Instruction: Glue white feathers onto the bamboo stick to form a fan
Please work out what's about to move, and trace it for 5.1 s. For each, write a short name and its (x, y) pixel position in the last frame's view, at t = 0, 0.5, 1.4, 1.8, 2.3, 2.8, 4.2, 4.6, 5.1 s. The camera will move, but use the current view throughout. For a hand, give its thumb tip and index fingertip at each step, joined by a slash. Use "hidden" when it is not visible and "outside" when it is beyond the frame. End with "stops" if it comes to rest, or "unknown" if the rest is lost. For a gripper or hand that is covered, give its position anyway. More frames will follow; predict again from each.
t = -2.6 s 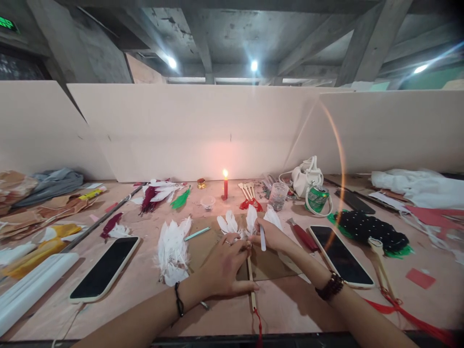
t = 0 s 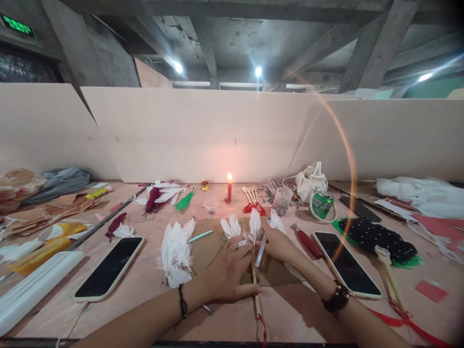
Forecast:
translucent hot glue stick: (261, 250) (262, 247) (268, 235) (269, 234) (268, 234) (268, 235) (272, 240) (296, 233) (290, 245)
white feather: hidden hidden hidden hidden hidden hidden (212, 220) (244, 246) (245, 268)
left hand: (266, 297)/(265, 254) (265, 297)/(263, 254) (265, 294)/(261, 261) (263, 291)/(258, 249) (262, 289)/(259, 261) (262, 292)/(262, 258) (210, 222)/(214, 211) (250, 250)/(247, 247) (256, 246)/(253, 254)
right hand: (258, 244)/(257, 230) (260, 240)/(262, 233) (271, 230)/(269, 224) (273, 229)/(273, 225) (271, 228)/(272, 226) (269, 229)/(272, 227) (255, 224)/(267, 223) (264, 217)/(278, 219) (252, 233)/(267, 231)

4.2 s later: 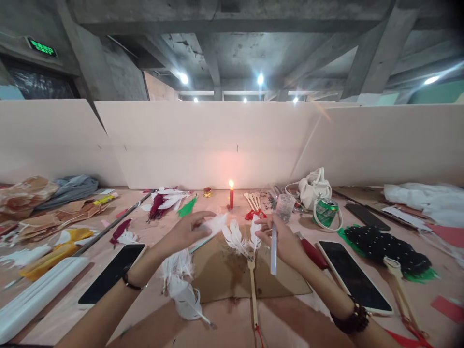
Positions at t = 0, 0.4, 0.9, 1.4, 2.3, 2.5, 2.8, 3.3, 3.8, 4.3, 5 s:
translucent hot glue stick: (274, 248) (298, 242) (291, 254) (270, 285) (267, 287) (269, 289) (273, 291) (271, 287) (287, 274) (273, 274) (277, 274)
white feather: (213, 227) (245, 254) (246, 277) (224, 291) hidden hidden hidden hidden hidden (202, 271) (204, 274)
left hand: (211, 229)/(215, 218) (250, 258)/(248, 255) (257, 254)/(254, 263) (249, 250)/(240, 265) (246, 257)/(243, 268) (245, 260)/(242, 270) (247, 258)/(243, 271) (248, 259)/(247, 269) (251, 254)/(246, 265) (249, 254)/(250, 255) (248, 259)/(251, 258)
right hand: (256, 232)/(269, 230) (265, 224)/(279, 227) (253, 241)/(268, 239) (256, 248)/(256, 254) (256, 253)/(256, 257) (255, 253)/(256, 259) (254, 255)/(255, 259) (255, 256)/(258, 264) (255, 250)/(260, 262) stops

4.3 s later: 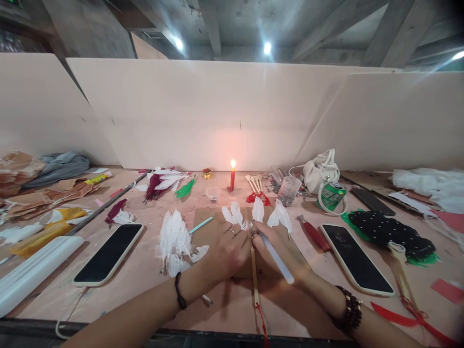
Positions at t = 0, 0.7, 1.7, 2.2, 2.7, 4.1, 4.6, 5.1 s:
translucent hot glue stick: (276, 257) (280, 258) (281, 269) (286, 262) (270, 274) (285, 262) (279, 275) (277, 271)
left hand: (251, 237)/(251, 238) (250, 243)/(252, 241) (251, 244)/(253, 245) (248, 235)/(244, 251) (245, 241)/(242, 254) (248, 246)/(238, 255) stops
right hand: (258, 237)/(259, 242) (257, 237)/(259, 243) (255, 242)/(256, 247) (259, 233)/(255, 240) (253, 237)/(253, 242) (253, 242)/(257, 249) stops

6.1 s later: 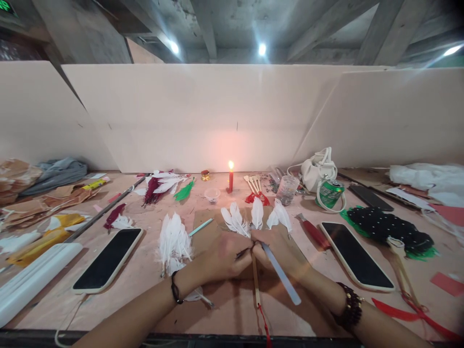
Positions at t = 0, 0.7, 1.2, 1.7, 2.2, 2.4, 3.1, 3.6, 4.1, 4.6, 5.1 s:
translucent hot glue stick: (280, 273) (275, 270) (271, 273) (285, 266) (279, 271) (282, 269) (286, 271) (280, 276) (295, 274) (287, 284) (279, 263)
left hand: (249, 250)/(242, 261) (249, 244)/(238, 254) (246, 248)/(237, 257) (248, 247)/(237, 255) (246, 250)/(237, 257) (247, 249)/(236, 257) (244, 252)/(242, 259) (244, 255)/(238, 259) (246, 260)/(245, 268) (244, 259)/(241, 266) (251, 245)/(238, 257)
right hand: (257, 246)/(264, 251) (253, 241)/(257, 244) (255, 244)/(255, 248) (255, 242)/(256, 248) (255, 245)/(259, 252) (255, 245)/(257, 250) (253, 250)/(258, 255) (257, 251)/(262, 256) (253, 258)/(262, 262) (256, 258)/(261, 262) (264, 234)/(269, 240)

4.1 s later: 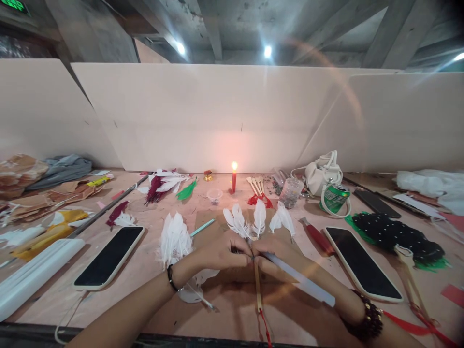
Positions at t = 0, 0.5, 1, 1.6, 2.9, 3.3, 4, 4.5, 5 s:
translucent hot glue stick: (299, 278) (289, 288) (281, 267) (295, 257) (277, 253) (274, 262) (275, 271) (267, 270) (277, 270)
left hand: (248, 262)/(246, 271) (246, 261)/(242, 268) (253, 247)/(239, 259) (251, 237)/(259, 239) (251, 233)/(243, 248) (245, 238)/(244, 247) (247, 241)/(242, 254) stops
right hand: (255, 261)/(264, 265) (258, 261)/(263, 264) (266, 236)/(271, 243) (264, 229)/(269, 234) (253, 231)/(256, 238) (252, 235)/(254, 242) (256, 242)/(258, 247) (254, 239)/(256, 242) (255, 238)/(256, 243)

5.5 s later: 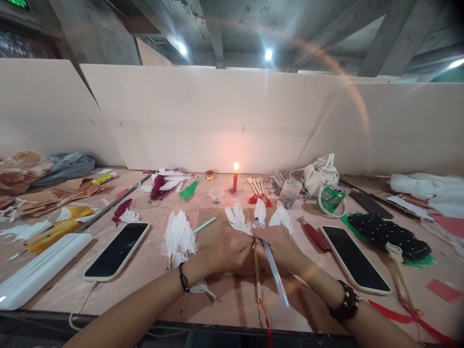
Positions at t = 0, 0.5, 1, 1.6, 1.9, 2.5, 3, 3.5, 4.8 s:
translucent hot glue stick: (276, 274) (289, 260) (284, 261) (284, 261) (289, 261) (281, 267) (283, 272) (276, 275) hidden
left hand: (251, 241)/(244, 254) (251, 236)/(253, 241) (248, 236)/(254, 230) (248, 237)/(255, 233) (252, 239)/(254, 242) (255, 234)/(259, 239) (256, 236)/(260, 243) (253, 238)/(258, 245) (253, 234)/(260, 236)
right hand: (257, 240)/(262, 247) (258, 233)/(257, 240) (257, 236)/(258, 242) (258, 236)/(255, 239) (261, 237)/(259, 242) (260, 237)/(261, 242) (260, 239)/(261, 244) (258, 240)/(261, 247) unknown

